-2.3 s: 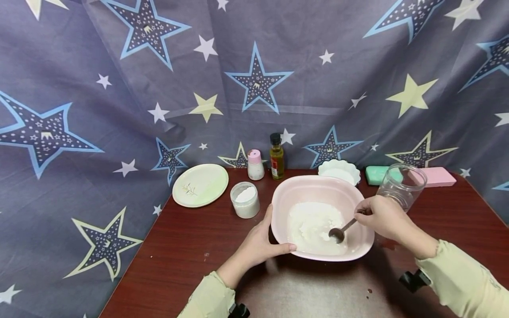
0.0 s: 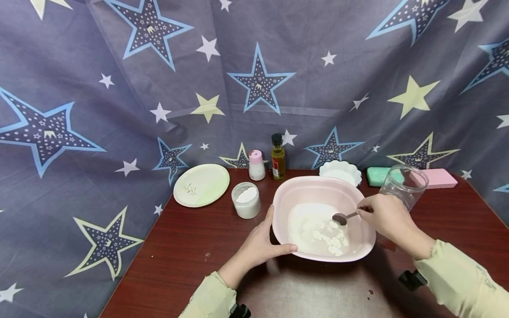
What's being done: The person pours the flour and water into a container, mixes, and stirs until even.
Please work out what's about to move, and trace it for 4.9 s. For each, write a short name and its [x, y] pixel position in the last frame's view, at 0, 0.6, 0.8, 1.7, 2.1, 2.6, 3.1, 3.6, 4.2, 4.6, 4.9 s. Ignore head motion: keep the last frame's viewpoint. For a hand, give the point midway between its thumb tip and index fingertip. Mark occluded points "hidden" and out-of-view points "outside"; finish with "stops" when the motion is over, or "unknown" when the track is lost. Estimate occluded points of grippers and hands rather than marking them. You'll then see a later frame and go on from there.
brown wooden spoon: [350, 216] [346, 235] [335, 235] [313, 216] [326, 208] [345, 212] [351, 228] [335, 229] [329, 211] [340, 209] [349, 217]
right hand: [352, 211] [349, 225] [339, 226] [320, 212] [330, 205] [348, 208] [354, 220] [340, 222] [335, 209] [344, 207] [353, 213]

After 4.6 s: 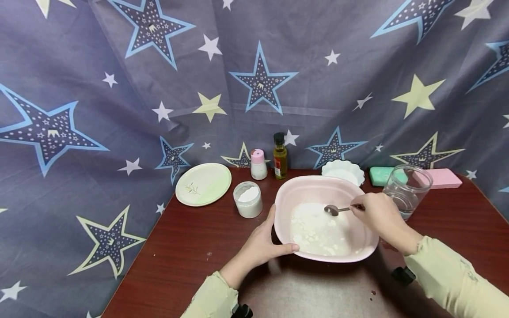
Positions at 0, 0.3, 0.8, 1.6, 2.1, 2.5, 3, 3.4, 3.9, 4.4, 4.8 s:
brown wooden spoon: [342, 209] [351, 218] [344, 234] [314, 225] [318, 208] [332, 206] [351, 213] [353, 227] [329, 233] [315, 217] [327, 208]
right hand: [346, 207] [355, 214] [348, 225] [321, 218] [326, 205] [338, 203] [356, 209] [355, 221] [334, 223] [323, 213] [332, 205]

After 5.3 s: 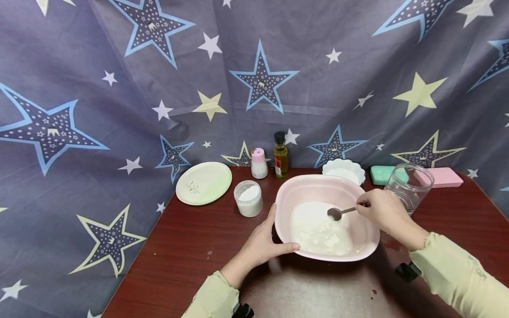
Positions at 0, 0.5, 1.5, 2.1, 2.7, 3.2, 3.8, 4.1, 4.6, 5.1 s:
brown wooden spoon: [346, 211] [355, 223] [320, 228] [313, 218] [335, 209] [351, 218] [353, 233] [339, 237] [317, 229] [315, 213]
right hand: [352, 207] [359, 216] [326, 221] [320, 214] [341, 206] [357, 213] [358, 224] [345, 228] [324, 222] [323, 210]

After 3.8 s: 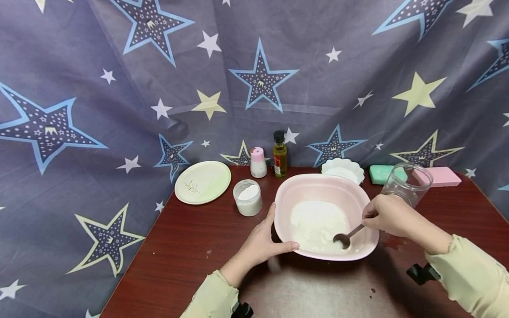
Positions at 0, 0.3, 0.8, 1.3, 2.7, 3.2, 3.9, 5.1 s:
brown wooden spoon: [352, 232] [338, 237] [317, 228] [314, 212] [353, 216] [339, 231] [314, 228] [347, 209]
right hand: [357, 224] [344, 227] [324, 221] [322, 209] [358, 213] [343, 224] [320, 223] [352, 209]

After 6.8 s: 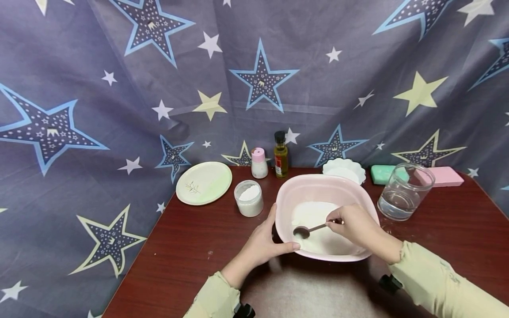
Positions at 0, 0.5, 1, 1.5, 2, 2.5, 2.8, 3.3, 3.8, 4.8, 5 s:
brown wooden spoon: [315, 228] [315, 215] [329, 206] [347, 210] [355, 229] [339, 236] [326, 235] [313, 220] [326, 207] [353, 230] [356, 237]
right hand: [322, 223] [321, 212] [336, 208] [352, 209] [361, 222] [345, 229] [333, 228] [321, 218] [331, 209] [359, 228] [363, 233]

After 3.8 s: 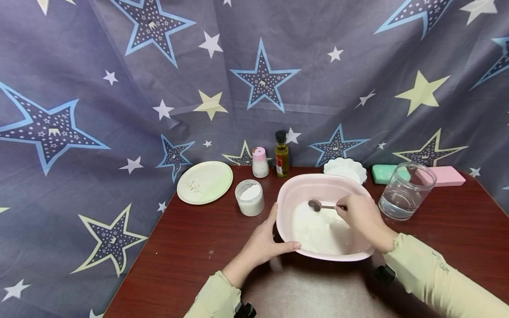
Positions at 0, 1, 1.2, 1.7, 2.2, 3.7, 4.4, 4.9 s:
brown wooden spoon: [327, 207] [354, 230] [357, 237] [340, 240] [320, 223] [357, 216] [342, 237] [319, 229]
right hand: [332, 209] [360, 228] [364, 233] [347, 235] [328, 220] [364, 215] [348, 231] [326, 224]

